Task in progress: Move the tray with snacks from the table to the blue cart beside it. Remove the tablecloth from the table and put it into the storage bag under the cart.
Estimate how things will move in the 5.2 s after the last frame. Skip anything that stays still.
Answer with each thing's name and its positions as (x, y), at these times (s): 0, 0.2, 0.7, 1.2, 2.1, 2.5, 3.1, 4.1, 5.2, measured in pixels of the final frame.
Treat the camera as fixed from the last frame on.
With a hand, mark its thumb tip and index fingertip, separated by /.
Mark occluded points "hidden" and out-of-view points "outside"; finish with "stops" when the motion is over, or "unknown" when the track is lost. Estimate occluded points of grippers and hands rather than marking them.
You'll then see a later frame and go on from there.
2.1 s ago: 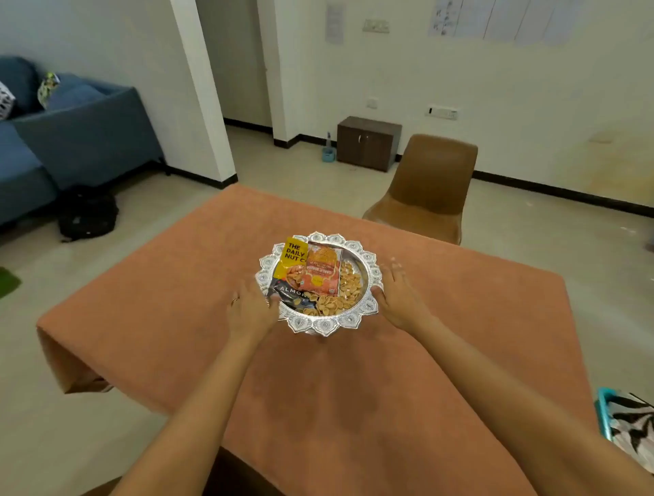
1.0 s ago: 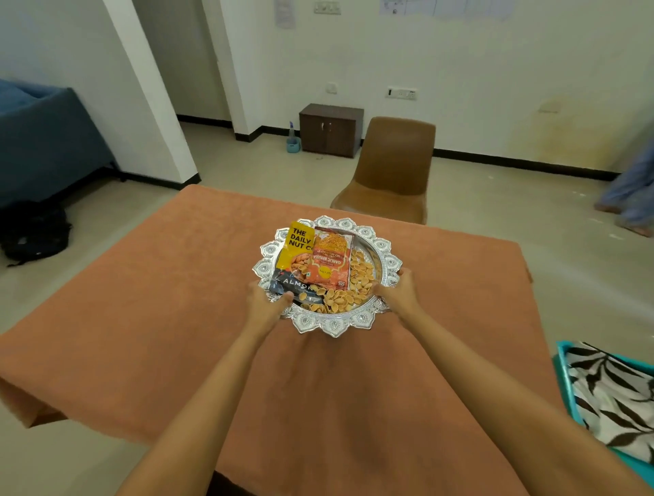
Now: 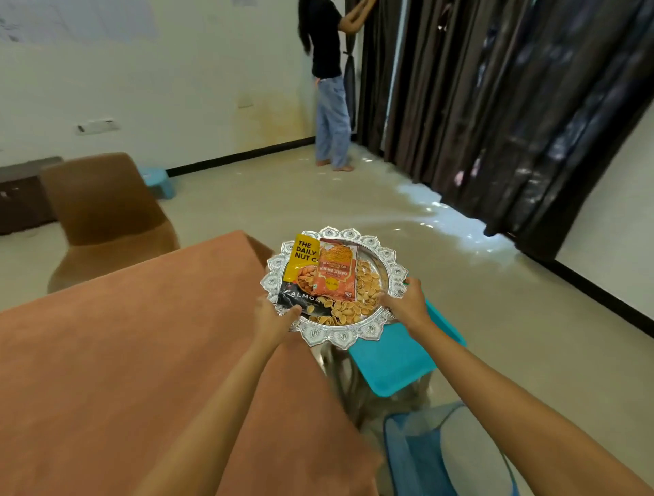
ornate silver tray with snacks: (335, 285) (378, 293) (403, 325) (404, 329) (406, 325) (406, 325) hidden hidden hidden
plain orange tablecloth: (133, 389) (133, 389) (133, 389) (133, 389) (133, 389) (32, 479) outside outside outside
left hand: (302, 312)/(294, 303) (348, 314)/(327, 305) (381, 345)/(367, 339) (383, 346)/(365, 337) (163, 436)/(132, 440) outside outside outside (2, 448)/outside
right hand: (381, 295)/(404, 280) (418, 305)/(438, 292) (437, 333)/(452, 323) (436, 340)/(450, 330) (273, 391)/(293, 345) (198, 421)/(233, 366) outside/(63, 436) (11, 486)/(27, 443) outside/(34, 445)

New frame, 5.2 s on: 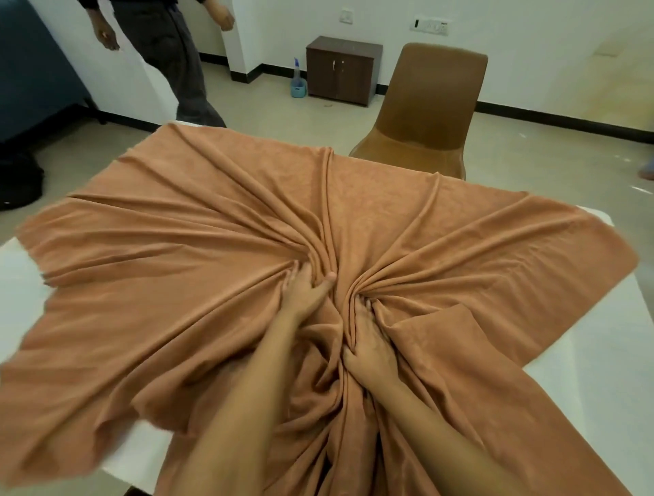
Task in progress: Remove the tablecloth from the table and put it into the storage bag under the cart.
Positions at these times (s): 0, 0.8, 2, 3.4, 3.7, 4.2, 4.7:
plain orange tablecloth: (327, 302) (354, 297) (325, 311) (379, 304) (384, 305) (390, 257) (392, 180)
left hand: (338, 277)/(316, 262) (369, 319)/(365, 290) (308, 281)/(287, 236) (384, 300)/(379, 294) (289, 261)/(230, 237) (428, 271)/(368, 255) (429, 134)/(382, 113)
right hand: (339, 335)/(360, 296) (478, 246)/(538, 262) (384, 275)/(352, 261) (366, 255)/(374, 226) (482, 306)/(526, 292) unknown

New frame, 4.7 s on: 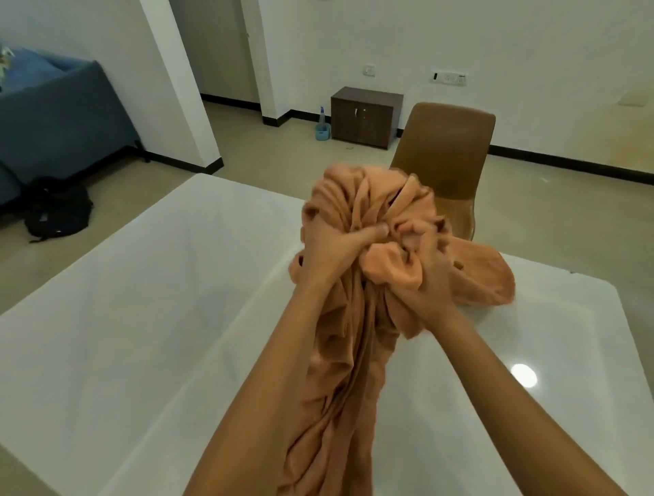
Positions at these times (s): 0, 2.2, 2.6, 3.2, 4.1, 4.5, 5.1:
plain orange tablecloth: (363, 261) hidden hidden hidden outside outside outside

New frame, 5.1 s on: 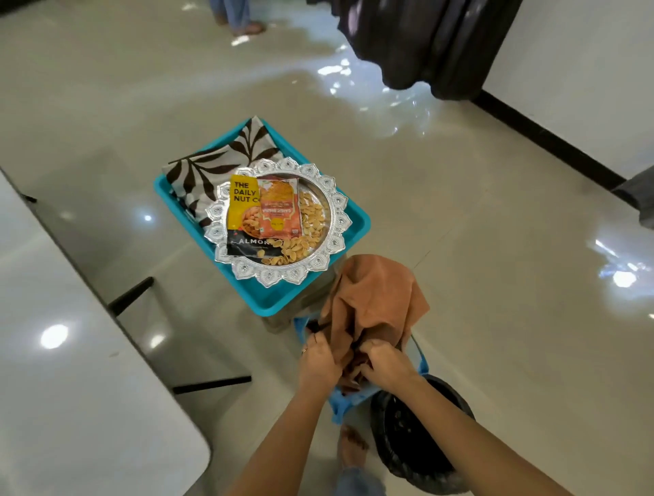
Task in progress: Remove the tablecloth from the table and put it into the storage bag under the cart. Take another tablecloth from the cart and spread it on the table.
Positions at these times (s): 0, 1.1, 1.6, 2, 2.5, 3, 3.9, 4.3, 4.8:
plain orange tablecloth: (368, 312) (355, 327) (350, 349) (347, 355) (347, 355) hidden hidden hidden hidden
brown and white leaf-print tablecloth: (215, 169) (215, 169) (215, 169) (215, 169) (215, 169) (219, 163) (147, 116) outside outside
blue mesh storage bag: (358, 389) (360, 383) (356, 363) (342, 390) (282, 381) hidden hidden hidden hidden
left hand: (338, 357)/(319, 333) (322, 390)/(315, 378) (330, 380)/(317, 370) (264, 356)/(259, 337) (158, 275)/(156, 262) (136, 209)/(134, 204) (92, 173)/(55, 135) outside outside
right hand: (363, 361)/(362, 348) (346, 349)/(347, 339) (369, 353)/(373, 356) (318, 327)/(320, 330) (193, 242)/(202, 235) (170, 168)/(164, 141) (88, 36)/(95, 42) unknown

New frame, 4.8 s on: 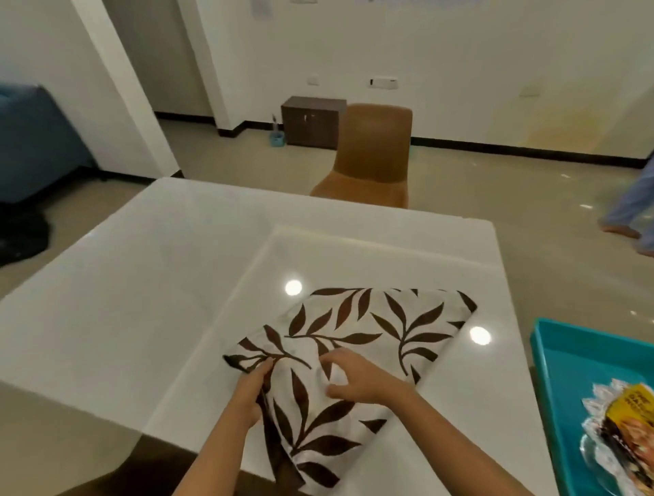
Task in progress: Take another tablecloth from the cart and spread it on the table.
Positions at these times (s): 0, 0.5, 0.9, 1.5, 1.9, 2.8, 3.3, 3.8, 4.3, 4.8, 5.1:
brown and white leaf-print tablecloth: (353, 353) (338, 362) (320, 321) (305, 354) (308, 326) (318, 319) (319, 316) (326, 314) (298, 304) (286, 327) (276, 324)
left hand: (276, 357)/(281, 360) (270, 390)/(273, 394) (236, 379)/(239, 365) (174, 402)/(191, 382) (187, 293)/(207, 282) (213, 382)/(214, 351) (248, 353)/(210, 341) (247, 277)/(245, 267) (131, 263)/(135, 262) (253, 319)/(236, 305) (231, 336)/(213, 320)
right hand: (329, 400)/(325, 359) (349, 379)/(338, 378) (380, 231)/(368, 233) (419, 317)/(400, 315) (425, 258)/(411, 251) (450, 349)/(431, 342) (350, 366)/(368, 330) (372, 321)/(375, 309) (361, 385)/(343, 363) (361, 365)/(397, 353) (380, 359)/(401, 343)

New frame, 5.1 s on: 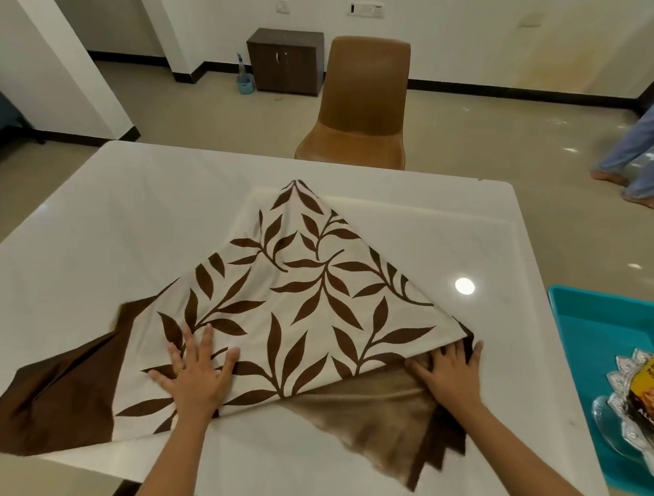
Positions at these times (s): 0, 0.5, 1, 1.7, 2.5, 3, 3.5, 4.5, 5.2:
brown and white leaf-print tablecloth: (281, 322) (288, 323) (303, 337) (314, 342) (293, 367) (295, 367) (293, 292) (280, 356) (287, 323)
left hand: (232, 348)/(206, 327) (242, 357)/(213, 340) (236, 391)/(207, 352) (188, 337)/(189, 319) (136, 320)/(127, 337) (236, 297)/(224, 280) (185, 231)/(181, 234) (168, 295)/(158, 285) (236, 234)/(231, 245)
right hand: (408, 358)/(427, 335) (387, 363)/(394, 353) (470, 328)/(475, 315) (355, 305)/(363, 265) (394, 372)/(400, 332) (350, 289)/(350, 268) (404, 195)/(424, 193) (388, 284)/(379, 256) (456, 230)/(458, 231)

